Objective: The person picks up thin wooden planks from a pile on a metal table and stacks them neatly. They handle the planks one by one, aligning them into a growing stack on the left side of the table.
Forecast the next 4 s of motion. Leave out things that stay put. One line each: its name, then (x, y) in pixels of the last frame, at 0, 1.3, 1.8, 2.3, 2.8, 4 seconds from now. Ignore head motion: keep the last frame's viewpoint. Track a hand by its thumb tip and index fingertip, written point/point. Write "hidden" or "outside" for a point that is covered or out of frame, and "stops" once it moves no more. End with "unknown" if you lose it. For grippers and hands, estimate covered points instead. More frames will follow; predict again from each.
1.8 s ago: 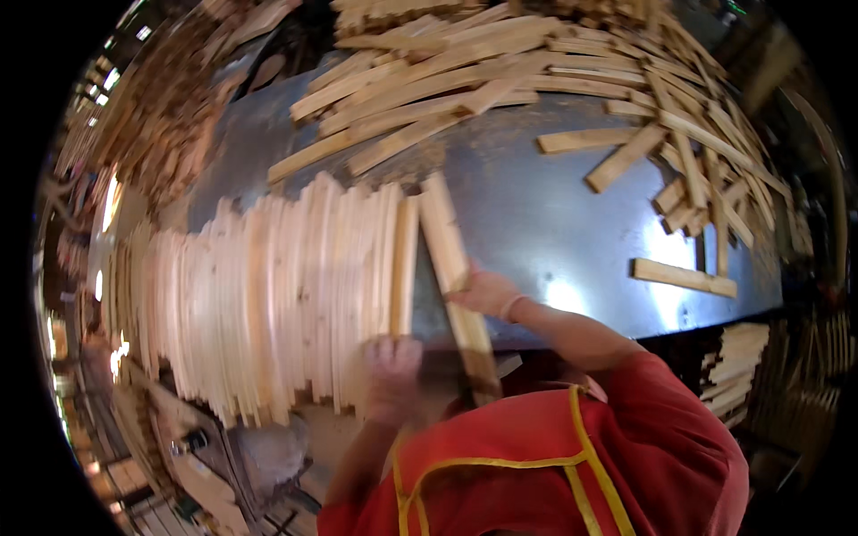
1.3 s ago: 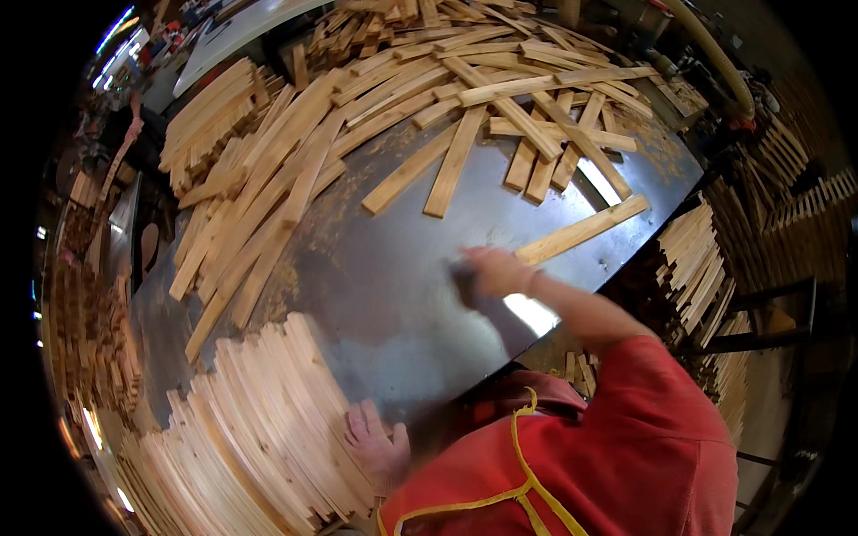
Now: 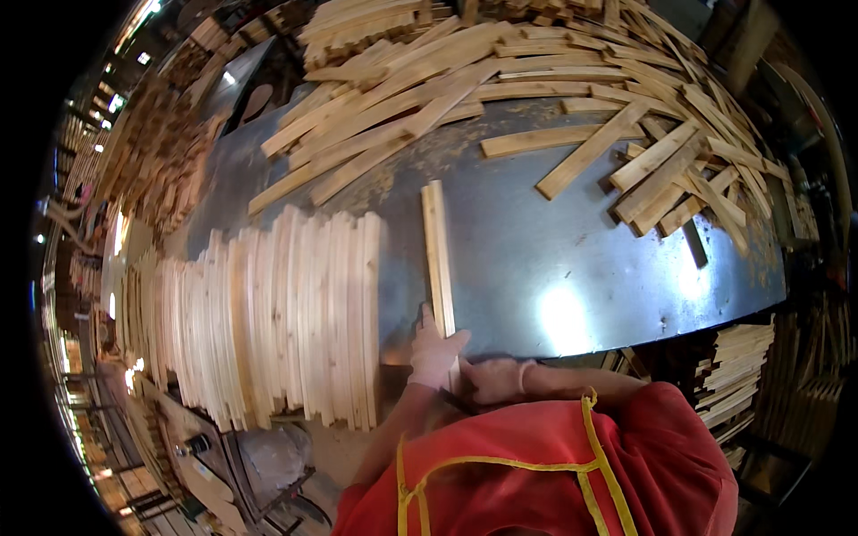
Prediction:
thin wooden plank: (556, 137) (581, 131) (563, 167) (413, 281) (402, 291) hidden
thin wooden plank: (593, 150) (593, 150) (582, 165) (427, 283) (413, 294) hidden
thin wooden plank: (660, 180) (660, 180) (602, 194) (550, 236) (424, 282) hidden
thin wooden plank: hidden (654, 217) (620, 231) (463, 254) (463, 254) (438, 278)
left hand: (461, 333)/(427, 310) (524, 174)/(521, 138) (542, 266)/(515, 240) (435, 390)/(429, 364) (434, 369)/(401, 343) (451, 358)/(420, 330)
right hand: (471, 395)/(466, 381) (683, 164)/(697, 172) (598, 186)/(623, 164) (535, 215)/(539, 191) (433, 311)/(428, 281) (443, 305)/(450, 290)

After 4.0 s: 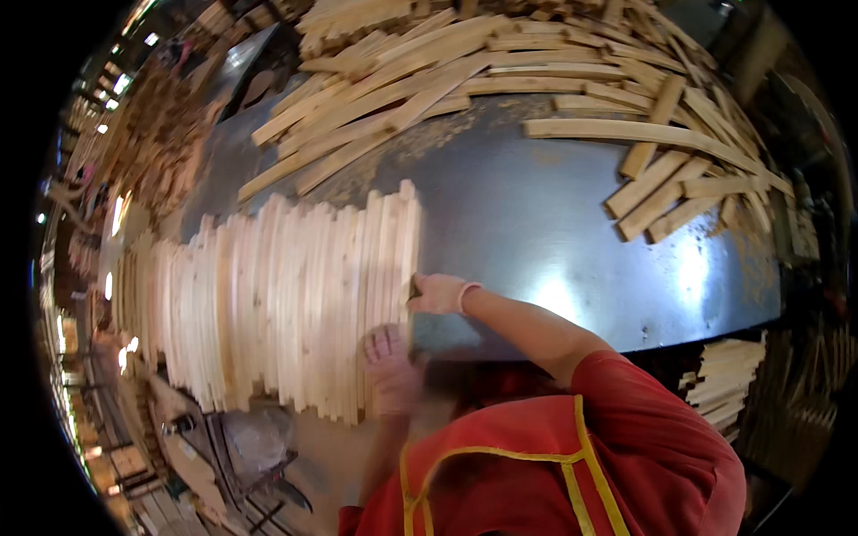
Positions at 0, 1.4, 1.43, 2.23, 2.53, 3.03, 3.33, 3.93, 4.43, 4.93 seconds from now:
pair of wooden planks: (617, 131) (515, 171) (518, 186) (416, 297) (416, 297) (416, 297) (416, 297) hidden hidden hidden
thin wooden plank: hidden (672, 180) (672, 180) (684, 196) (648, 215) (608, 256) (534, 285) (424, 298) hidden hidden
thin wooden plank: hidden (691, 131) (691, 131) (691, 131) (691, 131) (657, 170) (613, 229) (445, 290) stops
thin wooden plank: hidden hidden hidden hidden hidden hidden (673, 194) (673, 194) (636, 205) (567, 285)
thin wooden plank: hidden hidden hidden (630, 103) (630, 103) (630, 103) (630, 103) (630, 103) (630, 103) (535, 118)
left hand: (419, 355)/(389, 325) (520, 327)/(502, 295) (518, 328)/(499, 296) (485, 351)/(467, 317) (559, 310)/(551, 267) (554, 328)/(546, 293) (500, 387)/(497, 372) (438, 358)/(409, 327) (553, 310)/(542, 265) (509, 370)/(489, 333)
right hand: (412, 302)/(422, 287) (532, 205)/(526, 168) (525, 216)/(521, 179) (609, 223)/(599, 205) (620, 246)/(610, 218) (639, 197)/(626, 163) (588, 196)/(584, 190) (480, 265)/(475, 247) (563, 240)/(544, 217) (569, 166)/(564, 136)

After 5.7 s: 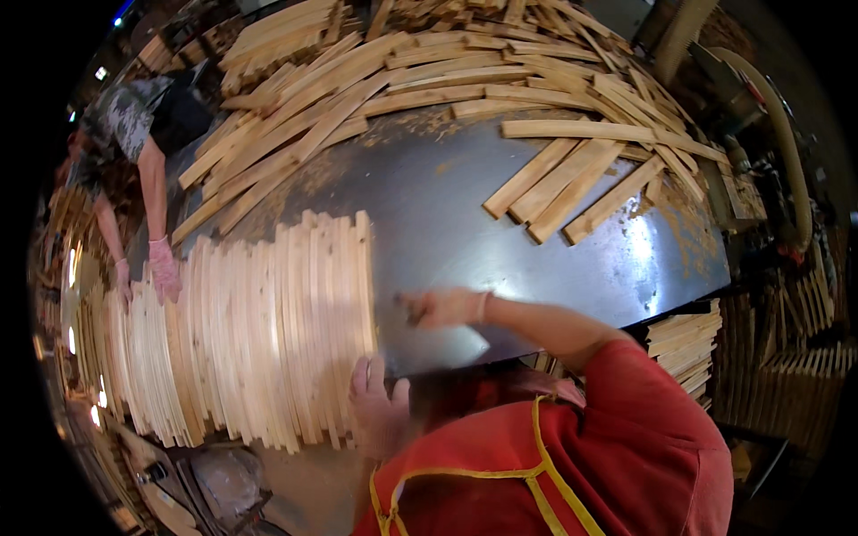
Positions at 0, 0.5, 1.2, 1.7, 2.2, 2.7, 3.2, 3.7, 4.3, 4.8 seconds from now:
thin wooden plank: (576, 190) (526, 224) (498, 248) (479, 283) (374, 322) hidden hidden hidden hidden hidden
thin wooden plank: hidden (651, 142) (545, 178) (493, 162) (394, 314) (384, 322) hidden hidden hidden hidden
thin wooden plank: (579, 130) (579, 130) (579, 130) (477, 159) (380, 303) (384, 297) (384, 297) hidden hidden hidden
thin wooden plank: (615, 198) (615, 198) (615, 198) (615, 198) (615, 198) (615, 200) (554, 267) (424, 307) (395, 323) hidden
thin wooden plank: hidden hidden hidden hidden hidden (639, 152) (578, 170) (506, 256) (408, 311) (408, 311)
thin wooden plank: hidden hidden hidden hidden hidden hidden hidden (569, 188) (594, 192) (613, 212)
thin wooden plank: hidden hidden hidden hidden hidden hidden hidden (640, 160) (640, 160) (642, 142)
left hand: (401, 384)/(377, 360) (477, 331)/(456, 294) (468, 321)/(451, 286) (460, 389)/(436, 363) (420, 396)/(385, 375) (409, 391)/(381, 366) (501, 333)/(482, 298) (451, 403)/(449, 396) (455, 401)/(431, 380) (520, 320)/(508, 284)
right hand: (421, 326)/(412, 313) (491, 261)/(469, 245) (568, 205)/(553, 189) (501, 178)/(496, 146) (390, 352)/(401, 331) (593, 220)/(594, 206) (590, 175)/(584, 153) (500, 263)/(511, 266) (551, 224)/(535, 202) (599, 174)/(587, 147)

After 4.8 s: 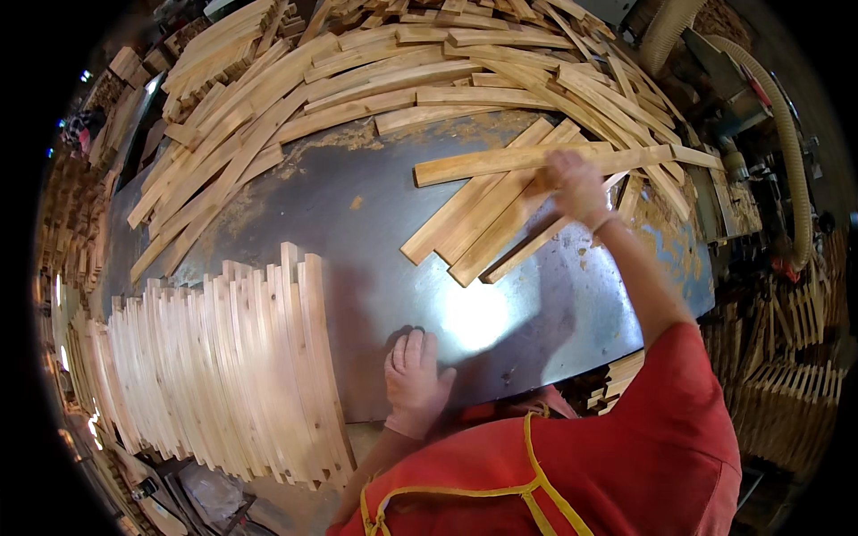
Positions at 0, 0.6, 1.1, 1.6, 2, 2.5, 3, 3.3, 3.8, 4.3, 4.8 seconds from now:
thin wooden plank: (552, 229) (552, 229) (552, 229) (567, 267) (468, 361) (336, 374) hidden hidden hidden hidden hidden
thin wooden plank: (614, 161) (551, 266) (342, 346) (332, 363) (332, 363) hidden hidden hidden hidden hidden hidden
thin wooden plank: hidden (575, 241) (575, 241) (575, 241) (569, 206) (375, 386) hidden hidden hidden hidden hidden
bundle of wooden planks: hidden hidden hidden hidden hidden (324, 374) (335, 362) (395, 323) (377, 302) (198, 256) (232, 366)
left hand: (448, 371)/(432, 336) (439, 385)/(421, 350) (383, 412)/(345, 387) (386, 405)/(360, 376) (450, 394)/(444, 358) (385, 411)/(378, 399) (325, 457)/(326, 447) (351, 433)/(343, 419) (354, 320)/(317, 321) (156, 347)/(94, 349) (205, 395)/(202, 383)
right hand: (559, 194)/(545, 161) (544, 286)/(530, 251) (348, 360)/(364, 345) (546, 290)/(541, 280) (578, 207)/(565, 183) (414, 272)/(424, 277) (380, 313)/(397, 274) (405, 282)/(420, 246) (410, 274)/(409, 258) (235, 238)/(234, 198) (259, 351)/(258, 333)

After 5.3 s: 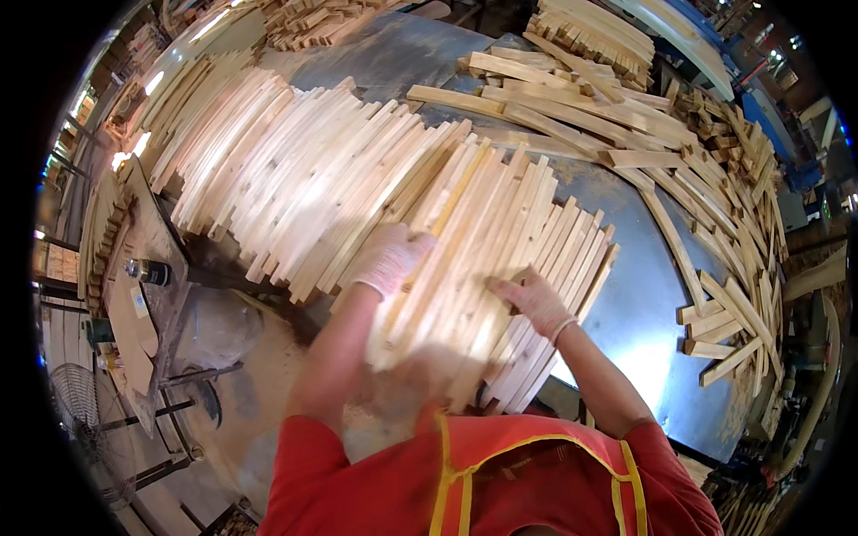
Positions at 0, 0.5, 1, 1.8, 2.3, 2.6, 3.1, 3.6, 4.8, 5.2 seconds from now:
bundle of wooden planks: (459, 275) (426, 254) (440, 248) (441, 259) stops
thin wooden plank: (676, 249) (676, 249) (676, 249) (676, 249) (676, 249) (676, 249) (662, 252) (619, 291) (547, 311) hidden
thin wooden plank: hidden hidden hidden hidden (740, 338) (740, 338) (740, 338) (692, 362) (565, 307) (565, 307)
pair of wooden planks: hidden hidden hidden hidden hidden hidden hidden (737, 307) (705, 299) (680, 273)
left hand: (435, 235)/(408, 236) (397, 240)/(383, 213) (413, 201)/(401, 175) (502, 325)/(489, 306) (435, 258)/(418, 262) (394, 242)/(371, 217) (486, 310)/(481, 271) (600, 366)/(597, 328) (535, 358)/(543, 325) (529, 356)/(537, 324)
right hand: (489, 286)/(508, 290) (468, 139)/(483, 125) (589, 236)/(594, 221) (586, 212)/(579, 174) (528, 344)/(554, 318) (530, 346)/(551, 320) (652, 293)/(670, 279) (659, 343)/(680, 330) (708, 312)/(711, 291) (678, 289)/(680, 261)

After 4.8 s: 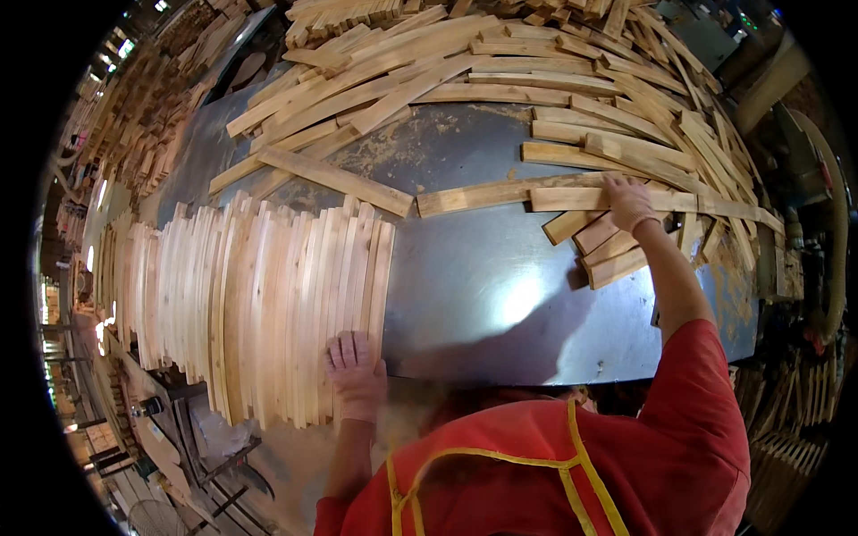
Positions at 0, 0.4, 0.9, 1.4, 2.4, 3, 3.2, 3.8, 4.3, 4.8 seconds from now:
pair of wooden planks: (583, 197) (516, 190) (466, 288) (385, 304) (390, 315) hidden hidden hidden hidden hidden
thin wooden plank: (335, 180) (335, 180) (335, 180) (335, 180) (435, 320) (404, 336) (404, 336) (404, 336) hidden hidden
thin wooden plank: hidden hidden hidden hidden (546, 236) (515, 244) (506, 247) (473, 279) (392, 325) hidden
thin wooden plank: hidden hidden hidden hidden hidden (673, 168) (673, 168) (584, 264) (422, 333) (422, 333)
thin wooden plank: hidden hidden hidden hidden (640, 258) (640, 258) (640, 258) (640, 258) (640, 258) (607, 297)
left hand: (380, 362)/(360, 333) (375, 362)/(357, 334) (387, 356)/(363, 329) (402, 344)/(387, 316) (407, 346)/(389, 316) (468, 352)/(448, 316) (495, 331)/(468, 296) (465, 375)/(462, 351) (413, 380)/(401, 346) (532, 352)/(530, 308)
right hand: (610, 207)/(602, 178) (540, 204)/(526, 170) (459, 319)/(476, 278) (420, 245)/(419, 220) (418, 368)/(435, 348) (512, 291)/(515, 272) (551, 199)/(550, 165) (566, 240)/(561, 219) (459, 327)/(460, 308) (584, 307)/(580, 283)

